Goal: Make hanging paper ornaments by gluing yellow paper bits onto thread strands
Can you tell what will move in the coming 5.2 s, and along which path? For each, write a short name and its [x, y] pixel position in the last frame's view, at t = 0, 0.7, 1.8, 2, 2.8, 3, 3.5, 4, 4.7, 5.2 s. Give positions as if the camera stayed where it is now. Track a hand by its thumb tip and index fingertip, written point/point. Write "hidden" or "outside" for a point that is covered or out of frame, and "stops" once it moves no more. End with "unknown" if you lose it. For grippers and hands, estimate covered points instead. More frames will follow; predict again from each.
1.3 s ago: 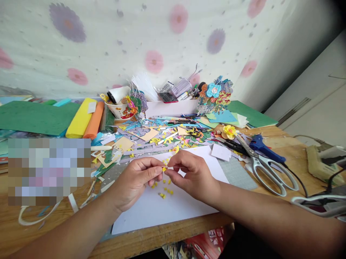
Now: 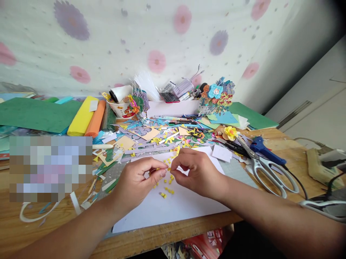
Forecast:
left hand: [163, 169]/[168, 169] [163, 170]/[166, 172] [165, 172]/[166, 171] [165, 172]/[166, 173] [163, 168]/[162, 172] [162, 165]/[162, 171] [164, 161]/[171, 170] [168, 171]/[169, 179] [163, 162]/[165, 170] [160, 157]/[173, 165]
right hand: [174, 170]/[172, 174] [176, 167]/[174, 172] [173, 169]/[171, 174] [171, 170]/[170, 170] [173, 171]/[173, 171] [173, 168]/[174, 171] [171, 166]/[173, 169] [170, 168]/[171, 174] [172, 168]/[172, 173] [172, 163]/[174, 166]

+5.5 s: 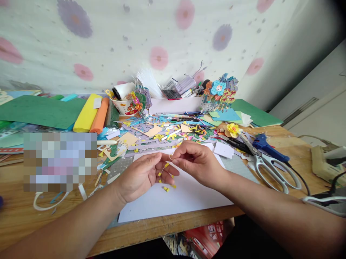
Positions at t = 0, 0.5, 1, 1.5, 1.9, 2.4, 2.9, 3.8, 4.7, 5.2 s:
white thread strand with yellow paper bits: [163, 169] [162, 170] [149, 164] [148, 161] [144, 159] [147, 161] [165, 165] [165, 162] [165, 158] [162, 160]
blue hot glue gun: [267, 147] [267, 147] [267, 147] [267, 147] [267, 147] [267, 147] [267, 147] [267, 147] [267, 147] [260, 144]
small yellow paper bit: hidden hidden [173, 174] [173, 174] [175, 172] [175, 172] [171, 162] [167, 160] [164, 159] [164, 158]
left hand: [164, 153]/[175, 161] [167, 159]/[173, 167] [158, 152]/[159, 156] [155, 146]/[154, 150] [152, 144]/[152, 147] [157, 150]/[157, 153] [171, 163]/[168, 172] [170, 162]/[169, 165] [168, 159]/[165, 164] [166, 157]/[162, 161]
right hand: [174, 160]/[176, 164] [172, 160]/[174, 163] [184, 155]/[182, 158] [176, 171]/[171, 174] [179, 168]/[174, 171] [179, 169]/[176, 173] [173, 166]/[174, 164] [177, 165]/[170, 163] [215, 148]/[211, 143] [253, 151]/[255, 145]

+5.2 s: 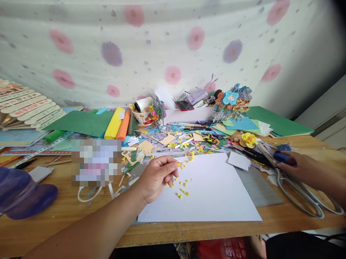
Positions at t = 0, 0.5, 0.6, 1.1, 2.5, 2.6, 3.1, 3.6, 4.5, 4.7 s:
blue hot glue gun: [283, 155] [283, 153] [283, 153] [289, 156] [232, 173] [228, 175] [223, 177] [222, 178] [223, 179] [225, 179]
left hand: [180, 164]/[177, 168] [178, 163]/[175, 169] [178, 163]/[175, 167] [180, 163]/[174, 167] [181, 165]/[179, 169] [182, 165]/[180, 170] [183, 167]/[180, 172] [183, 167]/[180, 174] [182, 166]/[180, 172] [183, 166]/[180, 171]
right hand: [275, 162]/[278, 156] [265, 165]/[273, 163] [268, 162]/[273, 162] [312, 162]/[309, 159] [226, 185]/[222, 181] [221, 188]/[219, 185] [217, 189]/[220, 188] [217, 188]/[223, 189] [219, 188]/[220, 187] [220, 189]/[223, 188]

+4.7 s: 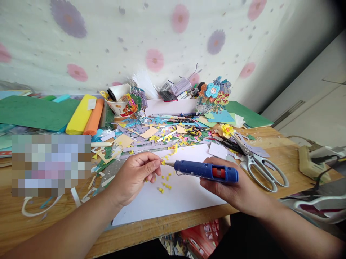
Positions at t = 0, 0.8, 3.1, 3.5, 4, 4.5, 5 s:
blue hot glue gun: [205, 170] [205, 172] hidden [278, 144] stops
left hand: [164, 161]/[161, 166] [166, 164]/[162, 169] [164, 162]/[159, 165] [166, 167]/[161, 172] [165, 169]/[161, 174] [162, 166]/[159, 170] [163, 167]/[159, 172]

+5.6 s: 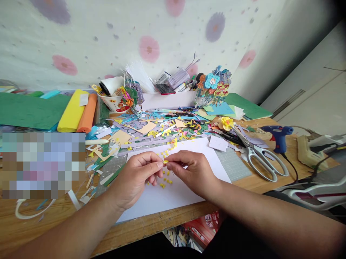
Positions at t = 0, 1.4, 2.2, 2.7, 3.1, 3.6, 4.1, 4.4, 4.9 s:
white thread strand with yellow paper bits: [164, 164] [161, 165] [162, 173] [164, 176] [172, 161] [186, 142] [196, 160] [177, 143] [170, 133]
left hand: [164, 164]/[162, 171] [164, 159]/[169, 164] [162, 153]/[172, 168] [160, 151]/[178, 164] [162, 155]/[174, 165] [152, 145]/[155, 143] [154, 130]/[153, 128] [182, 127]/[185, 139] [171, 132]/[169, 140]
right hand: [168, 164]/[162, 168] [171, 162]/[166, 163] [175, 159]/[175, 163] [181, 151]/[175, 146] [193, 139]/[185, 131] [195, 135]/[182, 126] [191, 133]/[178, 126] [186, 133]/[171, 127] [179, 128]/[165, 123]

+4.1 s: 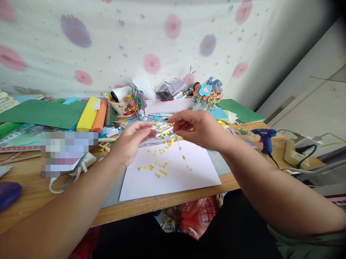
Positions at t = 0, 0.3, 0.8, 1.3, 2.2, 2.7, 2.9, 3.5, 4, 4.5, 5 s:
white thread strand with yellow paper bits: [181, 150] [169, 138] [165, 131] [113, 124] [133, 130] [136, 132] [138, 133] [140, 134] [133, 146] [135, 141] [136, 142]
yellow paper flower ornament with peach backing: [222, 124] [222, 124] [222, 124] [222, 124] [222, 124] [222, 124] [215, 123] [213, 113] [135, 121] [145, 122] [146, 122]
left hand: [152, 129]/[151, 128] [172, 127]/[175, 136] [165, 131]/[163, 137] [115, 122]/[117, 122] [134, 129]/[136, 137] [138, 133]/[139, 138] [140, 133]/[140, 138] [144, 135]/[143, 139] [134, 135]/[137, 139] [135, 134]/[138, 136] [134, 130]/[133, 132]
right hand: [177, 131]/[168, 126] [176, 131]/[164, 126] [172, 128]/[161, 124] [166, 130]/[166, 133] [150, 109]/[149, 111] [208, 112]/[205, 110] [219, 125]/[213, 118] [213, 117]/[208, 109] [151, 133]/[135, 117] [159, 125]/[155, 111] [155, 126]/[155, 119]

